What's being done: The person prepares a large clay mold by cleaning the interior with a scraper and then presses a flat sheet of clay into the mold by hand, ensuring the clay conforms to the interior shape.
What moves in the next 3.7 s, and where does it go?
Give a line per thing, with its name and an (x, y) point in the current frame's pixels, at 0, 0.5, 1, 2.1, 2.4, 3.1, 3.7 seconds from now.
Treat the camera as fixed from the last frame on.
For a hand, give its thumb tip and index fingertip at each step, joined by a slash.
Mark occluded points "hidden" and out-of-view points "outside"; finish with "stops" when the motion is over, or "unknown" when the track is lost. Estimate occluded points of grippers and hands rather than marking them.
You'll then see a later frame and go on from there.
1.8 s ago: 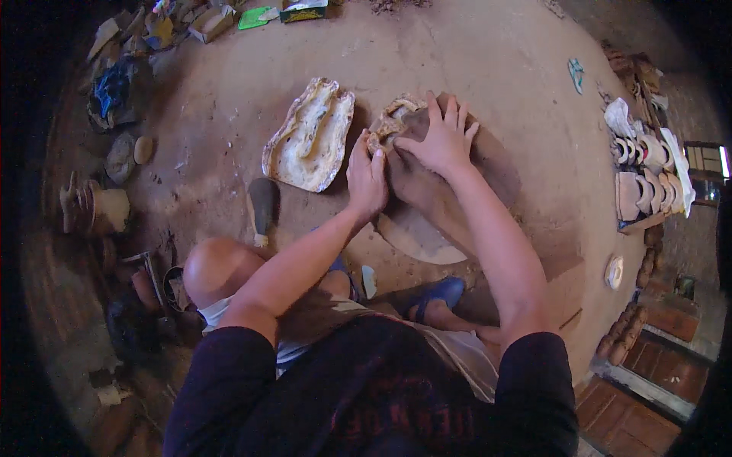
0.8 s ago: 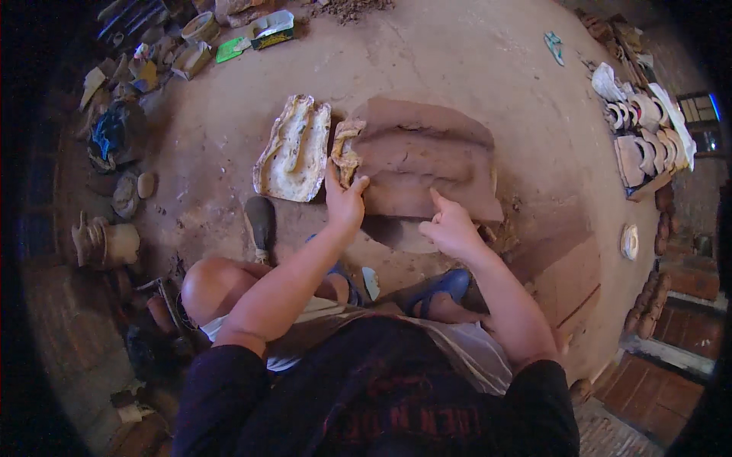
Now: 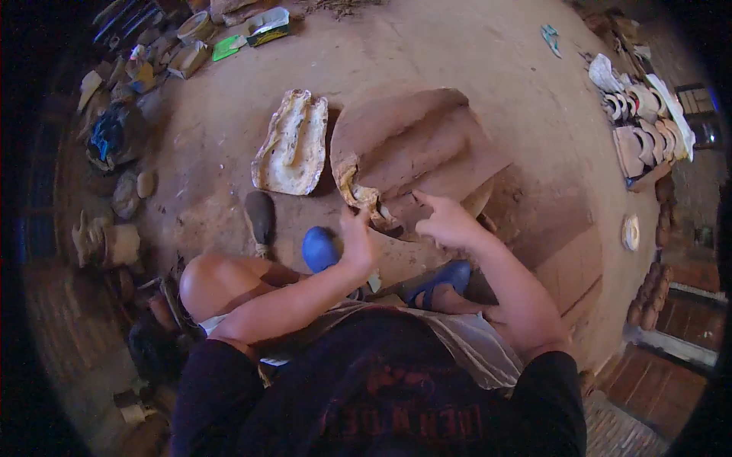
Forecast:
plaster mold lined with a brown clay sheet: (416, 158) (421, 159) (427, 161) (430, 158) (436, 160) (442, 149) (423, 151)
left hand: (371, 205)/(364, 197) (347, 184)/(348, 181) (380, 220)/(366, 207) (401, 230)/(388, 224) (402, 228)/(392, 226) (393, 199)/(366, 191) (398, 211)/(375, 216)
right hand: (422, 225)/(420, 185) (422, 242)/(419, 197) (434, 262)/(439, 212) (445, 249)/(453, 208) (495, 223)/(499, 215) (376, 273)/(378, 265) (403, 268)/(404, 256)

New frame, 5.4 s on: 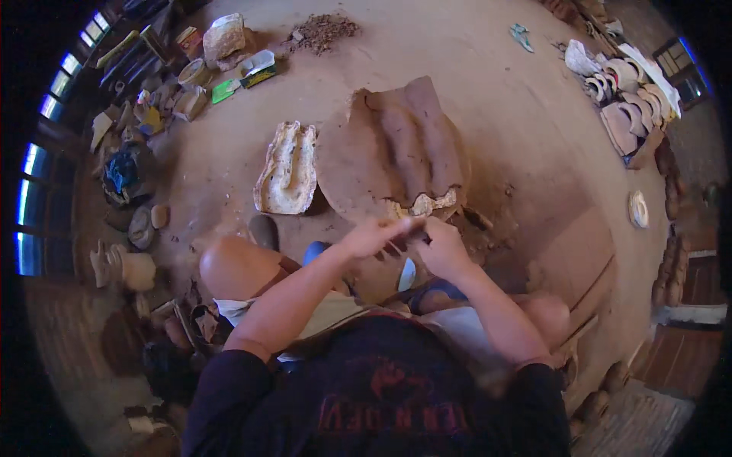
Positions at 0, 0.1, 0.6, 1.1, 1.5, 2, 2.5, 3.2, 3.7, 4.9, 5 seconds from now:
small lump of brown clay: (416, 232) (429, 215) (431, 219) (434, 223) (411, 202) (400, 223) (399, 239) (408, 208) (419, 203) (420, 218) (422, 218)
left hand: (405, 218)/(403, 234) (370, 183)/(370, 207) (369, 157)/(359, 178) (358, 161)/(349, 161) (400, 175)/(420, 162) (363, 214)/(398, 174) (367, 195)/(401, 166) (399, 213)/(378, 196) (414, 215)/(391, 198) (415, 214)/(396, 191) (415, 213)/(396, 191)
right hand: (407, 241)/(407, 224) (417, 226)/(420, 213) (375, 198)/(377, 190) (432, 221)/(430, 217) (387, 220)/(385, 168) (436, 192)/(409, 168) (400, 241)/(400, 223) (418, 205)/(440, 207) (421, 204)/(448, 205) (424, 191)/(464, 209) (438, 194)/(471, 209)

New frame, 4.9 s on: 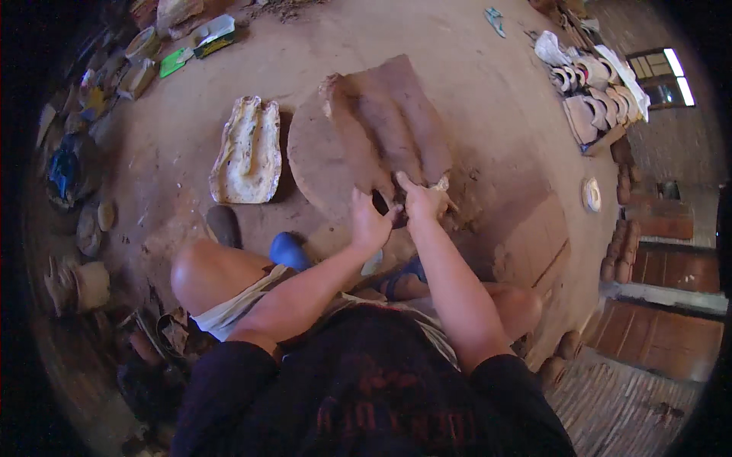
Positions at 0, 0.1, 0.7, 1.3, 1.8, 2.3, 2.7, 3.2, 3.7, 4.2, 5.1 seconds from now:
plaster mold lined with a brown clay sheet: (387, 131) (388, 132) (389, 140) (387, 142) (383, 144) (374, 140) (375, 139) (377, 143) (381, 145) (396, 145) (385, 140)
left hand: (398, 209)/(378, 185) (397, 208)/(379, 185) (362, 206)/(348, 184) (353, 199)/(341, 178) (337, 186)/(321, 167) (310, 182)/(301, 163) (310, 174)/(302, 154) (320, 172)/(313, 149) (312, 169)/(297, 150) (336, 174)/(323, 156) (366, 202)/(341, 176)
right hand: (403, 182)/(440, 200) (417, 186)/(447, 201) (383, 214)/(380, 182) (376, 228)/(369, 203) (382, 200)/(370, 182) (336, 190)/(323, 175) (323, 187)/(331, 182) (393, 172)/(393, 167) (405, 199)/(405, 196) (399, 212)/(416, 195) (418, 189)/(424, 195)

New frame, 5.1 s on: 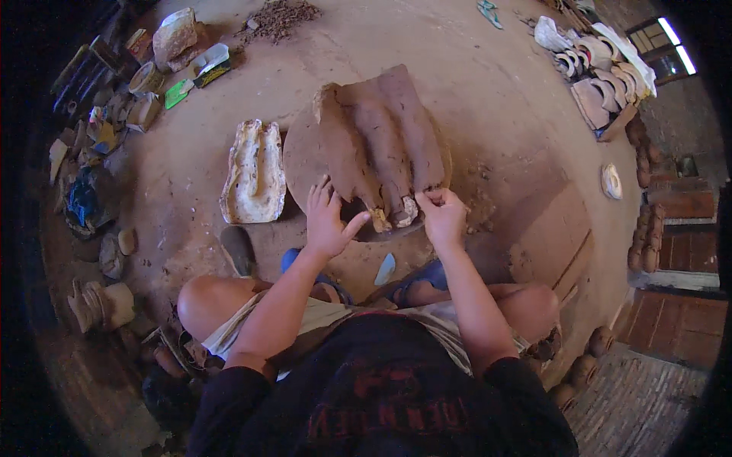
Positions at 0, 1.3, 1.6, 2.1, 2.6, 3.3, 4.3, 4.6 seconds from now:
left hand: (365, 213)/(340, 189) (379, 222)/(353, 189) (380, 221)/(351, 193) (380, 223)/(355, 185) (375, 221)/(351, 184) (371, 220)/(342, 182) (360, 208)/(337, 191) (359, 207)/(337, 187)
right hand: (420, 195)/(427, 200) (425, 179)/(432, 185) (418, 173)/(437, 178) (415, 168)/(435, 174) (428, 216)/(420, 181) (427, 220)/(418, 180) (408, 133)/(378, 107) (427, 151)/(388, 132)

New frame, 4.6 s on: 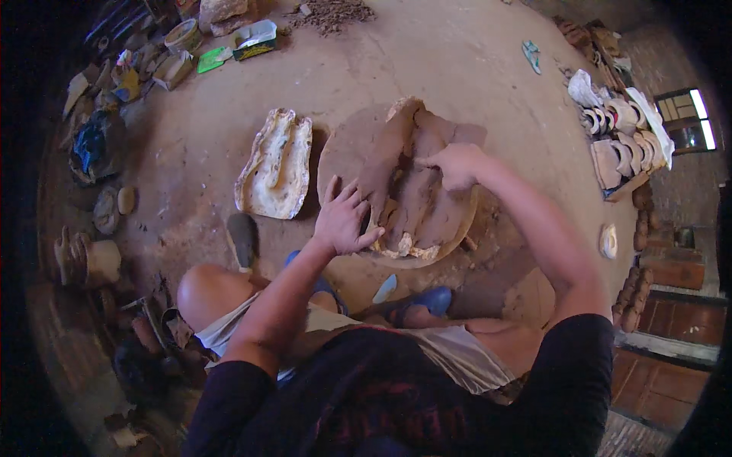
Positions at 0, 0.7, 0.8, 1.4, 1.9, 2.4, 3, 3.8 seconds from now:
left hand: (383, 230)/(364, 204) (382, 232)/(365, 208) (382, 232)/(365, 205) (387, 232)/(367, 210) (392, 235)/(369, 216) (394, 237)/(370, 219) (401, 239)/(372, 219) (381, 204)/(357, 177)
right hand: (459, 191)/(425, 161) (430, 224)/(408, 183) (433, 238)/(409, 197) (427, 256)/(411, 210) (412, 255)/(415, 204) (411, 270)/(412, 218) (412, 282)/(414, 239) (406, 247)/(414, 213)

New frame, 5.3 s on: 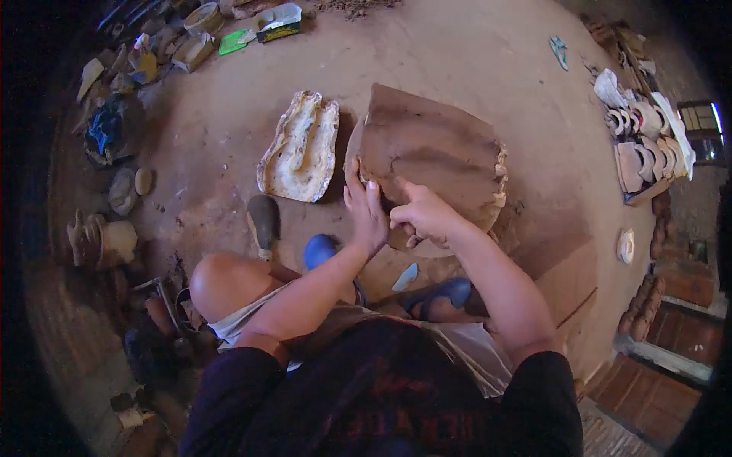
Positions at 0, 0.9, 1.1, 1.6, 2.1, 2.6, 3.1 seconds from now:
plaster mold lined with a brown clay sheet: (430, 162) (438, 176) (434, 174) (438, 175) (439, 178) (440, 183) (432, 180)
left hand: (370, 184)/(357, 161) (384, 164)/(372, 150) (394, 177)/(384, 161) (393, 186)/(380, 175) (382, 178)/(381, 167) (391, 183)/(385, 160) (385, 164)/(375, 156)
right hand: (391, 217)/(397, 183) (439, 131)/(437, 135) (425, 124)/(417, 129) (407, 202)/(413, 204) (417, 269)/(418, 222) (450, 269)/(467, 224) (443, 272)/(444, 266)

